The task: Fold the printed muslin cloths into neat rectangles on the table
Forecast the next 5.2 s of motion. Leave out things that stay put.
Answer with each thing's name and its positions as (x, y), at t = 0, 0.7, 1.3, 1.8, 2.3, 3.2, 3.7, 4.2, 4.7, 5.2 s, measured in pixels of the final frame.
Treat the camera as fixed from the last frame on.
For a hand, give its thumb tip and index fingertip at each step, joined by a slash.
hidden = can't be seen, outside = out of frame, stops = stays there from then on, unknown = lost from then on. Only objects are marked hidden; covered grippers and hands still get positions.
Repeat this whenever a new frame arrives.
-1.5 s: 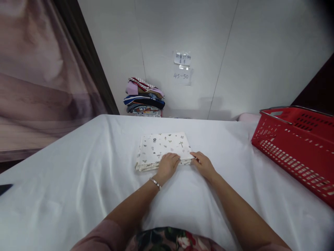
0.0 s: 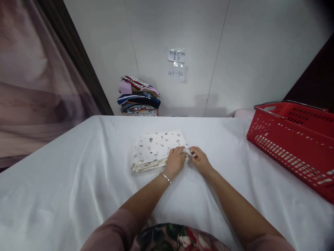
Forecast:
left hand: (185, 155)/(187, 154) (186, 153)/(188, 152) (186, 153)/(187, 152) (186, 153)/(189, 154) (189, 154)/(189, 153) (180, 159)/(182, 159) (150, 163)/(155, 161) (128, 171)/(130, 173) (134, 172)/(134, 174) (132, 168)/(136, 171)
right hand: (191, 157)/(188, 150) (192, 156)/(188, 151) (192, 156)/(188, 150) (192, 156)/(188, 150) (192, 157)/(188, 151) (190, 158)/(188, 152) (190, 159)/(188, 155) (185, 160)/(181, 155) (141, 167)/(138, 167) (138, 168)/(136, 168)

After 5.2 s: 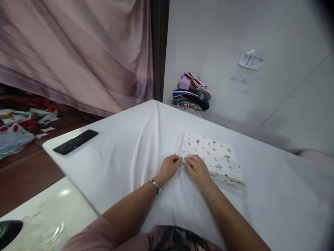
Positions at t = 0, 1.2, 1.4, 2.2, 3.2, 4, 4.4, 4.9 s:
left hand: (181, 159)/(181, 163) (180, 162)/(180, 165) (180, 162)/(180, 165) (182, 160)/(182, 164) (178, 159)/(181, 159) (180, 160)/(179, 159) (182, 154)/(183, 151) (185, 164)/(180, 170)
right hand: (186, 162)/(183, 161) (188, 160)/(184, 160) (188, 159)/(185, 159) (186, 161)/(183, 158) (188, 160)/(185, 157) (189, 161)/(185, 157) (187, 161)/(185, 156) (192, 159)/(190, 154)

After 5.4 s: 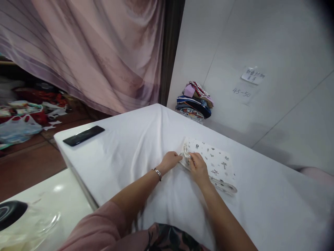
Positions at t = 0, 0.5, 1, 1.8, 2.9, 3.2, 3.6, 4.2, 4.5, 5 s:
folded white printed muslin cloth: (208, 164) (207, 163) (207, 163) (206, 162) (208, 159) (209, 159) (208, 158) (206, 162) (207, 163) (209, 172)
left hand: (182, 158)/(179, 163) (181, 160)/(177, 164) (181, 162)/(178, 165) (182, 157)/(179, 164) (189, 153)/(182, 157) (188, 158)/(181, 161) (183, 156)/(178, 160) (178, 159)/(177, 159) (180, 160)/(178, 157) (178, 167)/(177, 162)
right hand: (190, 160)/(186, 155) (186, 162)/(182, 157) (185, 163)/(183, 158) (184, 163)/(180, 160) (233, 187)/(234, 177) (240, 187)/(238, 176) (236, 187)/(235, 176) (231, 187)/(233, 175) (233, 175)/(230, 176) (233, 187)/(236, 180)

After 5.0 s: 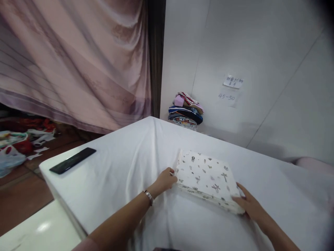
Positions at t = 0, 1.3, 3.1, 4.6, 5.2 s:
folded white printed muslin cloth: (207, 178) (203, 175) (200, 176) (203, 165) (204, 165)
left hand: (175, 179)/(175, 174) (174, 183)/(173, 183) unknown
right hand: (232, 191)/(235, 183) (177, 166)/(179, 169) (225, 164)/(227, 162) (233, 191)/(231, 183) (232, 190)/(230, 181)

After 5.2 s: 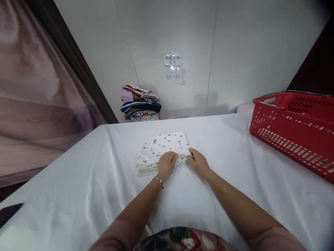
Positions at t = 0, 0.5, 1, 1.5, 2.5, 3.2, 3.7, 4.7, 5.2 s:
left hand: (177, 155)/(178, 156) (177, 157)/(178, 157) (176, 156)/(180, 156) (182, 159)/(183, 158) (178, 161)/(181, 155) (134, 173)/(138, 166) (141, 163)/(139, 168) (139, 166)/(145, 160) (152, 167)/(155, 164)
right hand: (189, 156)/(187, 150) (191, 157)/(188, 151) (190, 156)/(186, 152) (190, 156)/(186, 153) (190, 158)/(187, 155) (190, 159)/(187, 156) (190, 159)/(187, 156) (191, 159)/(187, 157) (183, 160)/(179, 158)

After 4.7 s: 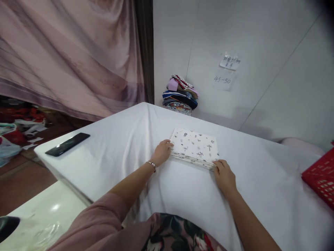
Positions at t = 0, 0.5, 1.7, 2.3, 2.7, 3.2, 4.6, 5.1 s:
left hand: (168, 148)/(173, 146) (179, 155)/(182, 154) (169, 152)/(176, 151) (182, 157)/(184, 156) (185, 156)/(185, 159) (185, 155)/(185, 157) (186, 155)/(185, 157) (187, 160)/(191, 161)
right hand: (217, 167)/(213, 163) (209, 164)/(205, 159) (210, 171)/(202, 162) (204, 165)/(201, 164) stops

